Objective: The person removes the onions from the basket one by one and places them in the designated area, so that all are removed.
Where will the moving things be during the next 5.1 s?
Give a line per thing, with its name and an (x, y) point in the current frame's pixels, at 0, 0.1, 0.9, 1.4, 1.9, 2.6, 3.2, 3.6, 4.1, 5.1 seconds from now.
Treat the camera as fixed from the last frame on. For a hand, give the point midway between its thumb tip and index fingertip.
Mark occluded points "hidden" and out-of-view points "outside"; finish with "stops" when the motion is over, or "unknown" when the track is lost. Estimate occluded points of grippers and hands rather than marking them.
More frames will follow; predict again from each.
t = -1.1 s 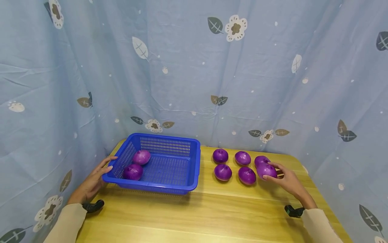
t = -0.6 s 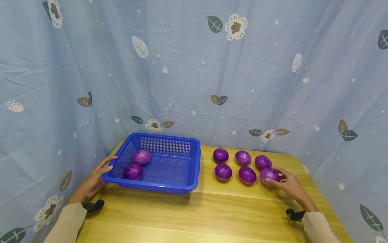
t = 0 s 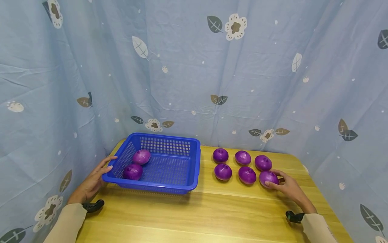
right hand: (267, 177) (267, 177) (268, 164) (247, 151) (220, 144) (182, 143) (155, 148) (144, 154) (143, 158) (138, 159)

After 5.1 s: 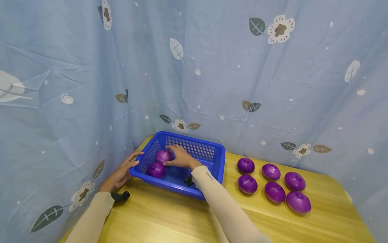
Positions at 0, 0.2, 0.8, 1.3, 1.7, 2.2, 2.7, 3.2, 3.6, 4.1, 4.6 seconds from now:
light purple onion: (164, 157) (163, 157) (165, 161) (171, 160) (177, 153) (186, 150) (197, 151) (208, 153) (215, 156) (227, 160) (239, 168)
right hand: (163, 157) (162, 158) (161, 162) (167, 161) (172, 154) (182, 151) (192, 152) (202, 154) (210, 156) (222, 160) (233, 167)

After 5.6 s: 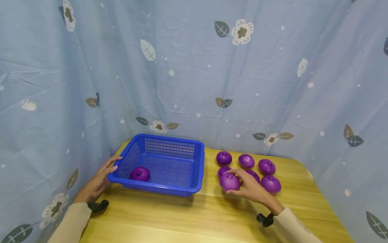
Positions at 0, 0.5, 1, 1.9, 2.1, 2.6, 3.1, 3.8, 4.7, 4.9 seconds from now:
light purple onion: (230, 182) (230, 191) (229, 193) stops
right hand: (225, 182) (226, 190) (225, 193) (227, 184) (224, 176) (203, 164) (178, 157) (163, 152) (136, 167) (133, 168)

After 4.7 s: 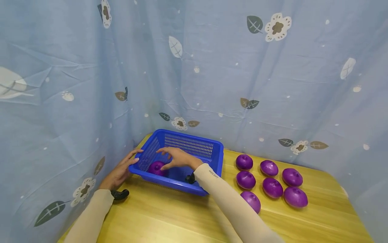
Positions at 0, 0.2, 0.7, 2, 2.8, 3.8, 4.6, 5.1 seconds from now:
dark purple onion: (158, 169) (158, 169) (156, 169) (169, 157) (185, 152) (209, 156) (234, 165) (252, 176)
right hand: (156, 161) (153, 162) (152, 169) (164, 159) (181, 153) (207, 156) (232, 165) (251, 176)

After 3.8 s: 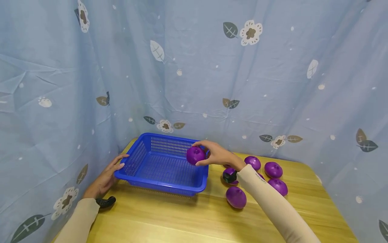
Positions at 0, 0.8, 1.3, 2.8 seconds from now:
dark purple onion: (195, 155) (219, 162) (236, 171) (261, 201)
right hand: (192, 156) (217, 162) (235, 172) (259, 200)

